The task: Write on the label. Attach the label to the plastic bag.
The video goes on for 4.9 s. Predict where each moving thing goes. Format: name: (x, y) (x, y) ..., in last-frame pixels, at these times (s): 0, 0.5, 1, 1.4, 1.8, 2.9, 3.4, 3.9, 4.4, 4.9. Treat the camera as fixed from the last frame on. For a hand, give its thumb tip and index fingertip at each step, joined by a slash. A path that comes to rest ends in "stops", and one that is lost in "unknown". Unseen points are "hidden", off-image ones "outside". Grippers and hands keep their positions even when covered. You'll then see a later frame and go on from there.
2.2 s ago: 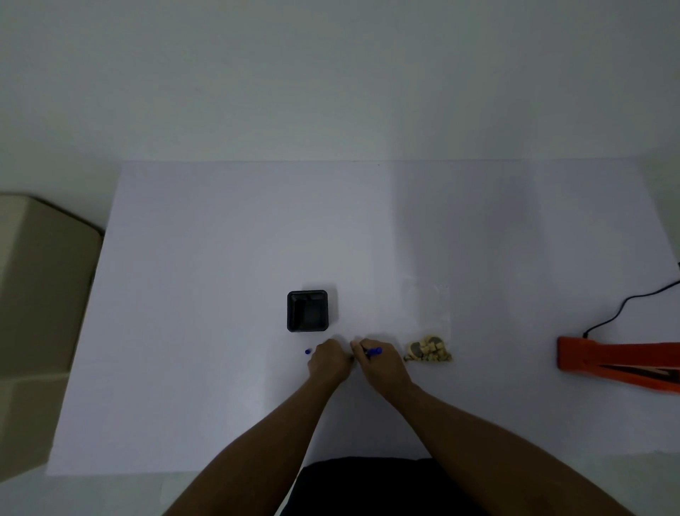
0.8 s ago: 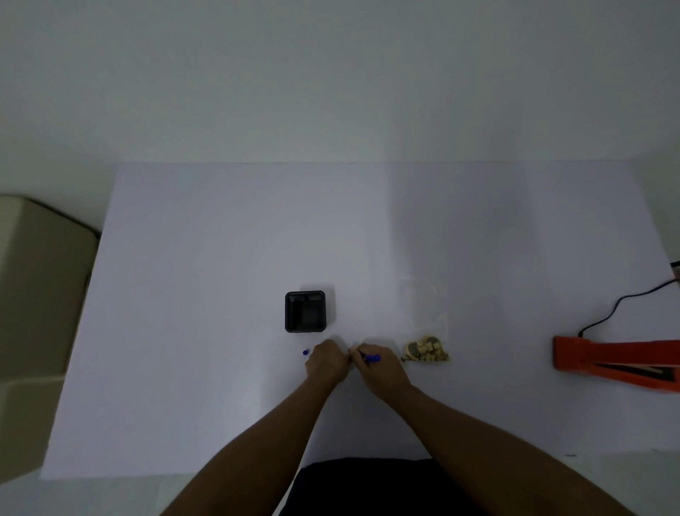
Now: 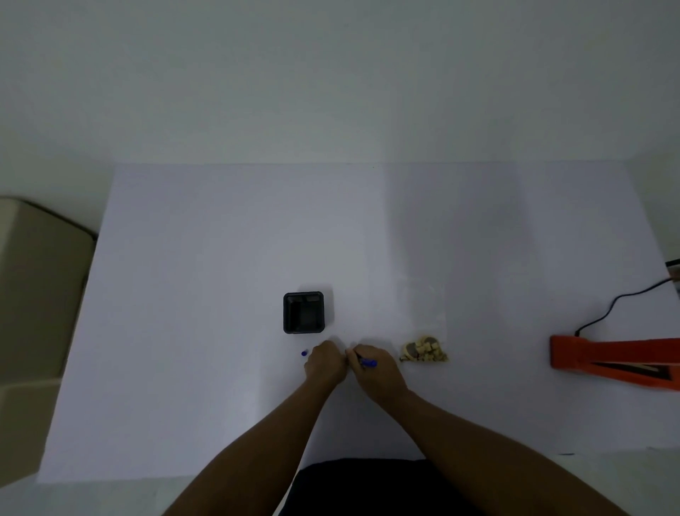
blue marker pen: (364, 362) (363, 360) (384, 339) (398, 335) (399, 330) (296, 311) (295, 254) (294, 235) stops
small blue pen cap: (304, 352) (304, 352) (329, 336) (338, 324) (347, 330) hidden (282, 242) (279, 222) stops
black mesh pen holder: (304, 312) (304, 312) (304, 312) (304, 312) (304, 312) (304, 312) (305, 261) (299, 243) stops
left hand: (343, 357)/(337, 362) (313, 347)/(299, 344) (319, 338)/(327, 333) (327, 327)/(340, 321) (338, 329)/(354, 330) (272, 301)/(272, 311) (283, 253)/(284, 260) (299, 267)/(291, 259) (373, 366)/(362, 350) (377, 366)/(364, 351)
right hand: (352, 353)/(354, 368) (347, 349)/(351, 365) (373, 315)/(348, 326) (385, 304)/(358, 320) (386, 301)/(360, 326) (323, 324)/(326, 316) (319, 269)/(318, 265) (339, 274)/(331, 268) (393, 369)/(383, 361) (395, 376)/(385, 366)

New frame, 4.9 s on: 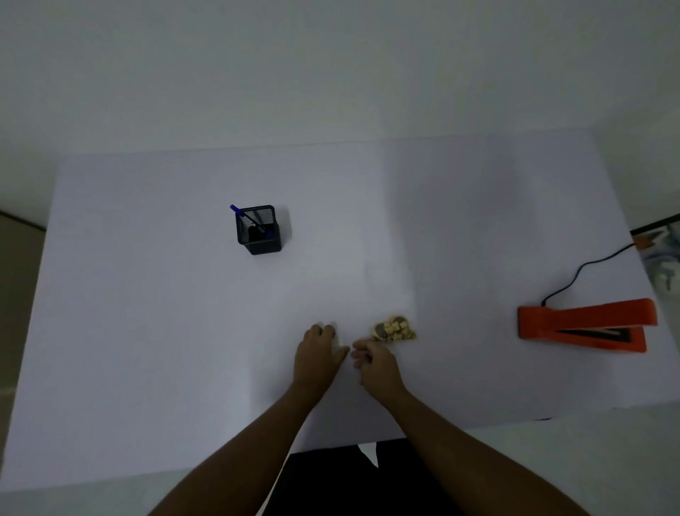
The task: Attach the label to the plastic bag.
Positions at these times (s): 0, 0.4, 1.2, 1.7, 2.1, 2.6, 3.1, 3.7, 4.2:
small white label: hidden hidden (327, 344) (336, 330) (332, 269) (350, 236) (364, 240) (374, 252) (367, 246)
left hand: (345, 349)/(333, 334) (335, 345)/(331, 336) (319, 349)/(319, 347) (330, 336)/(331, 334) (322, 296)/(326, 270) (338, 268)/(347, 241) (356, 281)/(360, 250) (365, 293)/(373, 267) (347, 268)/(377, 282)
right hand: (364, 357)/(354, 348) (363, 356)/(353, 347) (342, 351)/(336, 336) (343, 321)/(341, 315) (340, 260)/(335, 262) (359, 227)/(353, 228) (372, 232)/(370, 231) (388, 246)/(387, 242) (375, 255)/(379, 256)

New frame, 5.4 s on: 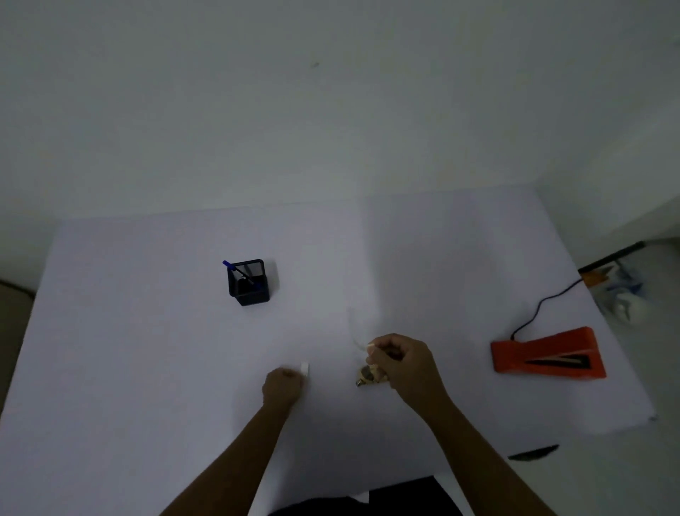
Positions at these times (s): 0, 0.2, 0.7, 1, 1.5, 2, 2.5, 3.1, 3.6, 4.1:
small white label: (362, 346) (374, 349) (383, 349) (381, 343) (375, 342) (374, 340) (373, 340) (378, 340) (375, 340) (365, 328)
clear plastic bag of nuts: (369, 367) (369, 367) (369, 367) (369, 367) (369, 367) (369, 367) (370, 361) (372, 360) (369, 356) (363, 342)
left hand: (307, 377)/(304, 388) (318, 355)/(320, 364) (373, 351)/(374, 349) (376, 345)/(372, 341) (373, 340)/(366, 337) (372, 336)/(357, 339) (363, 337)/(354, 338) (372, 335)/(354, 335) (359, 337)/(354, 338) (354, 344)/(340, 343)
right hand: (374, 350)/(371, 352) (383, 355)/(381, 353) (392, 349)/(390, 345) (386, 347)/(386, 344) (380, 341)/(382, 343) (377, 336)/(391, 338) (382, 339)/(395, 337) (388, 339)/(393, 338) (392, 341)/(395, 341) (386, 345)/(389, 347)

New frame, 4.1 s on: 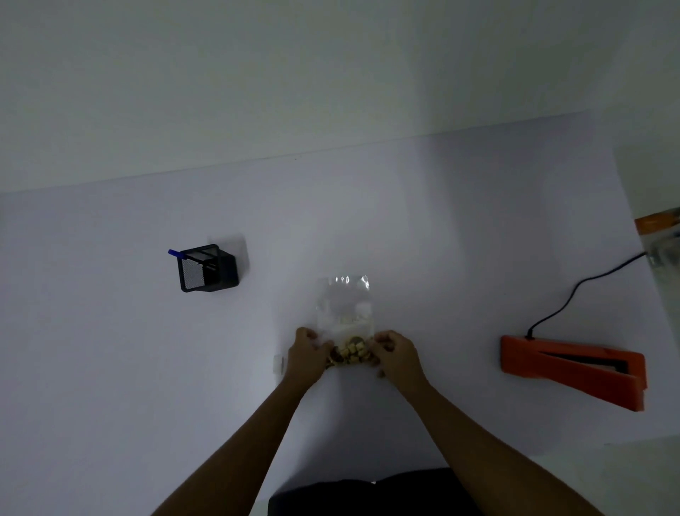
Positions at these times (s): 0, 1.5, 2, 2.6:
clear plastic bag of nuts: (347, 332) (342, 259) stops
orange heat sealer: (574, 368) (574, 368) (585, 365) (557, 248)
left hand: (331, 340)/(317, 337) (511, 363)/(482, 346) (601, 370)/(539, 360) (564, 243)/(517, 258)
right hand: (369, 342)/(373, 346) (522, 406)/(515, 405) (622, 399)/(626, 377) (595, 281)/(592, 252)

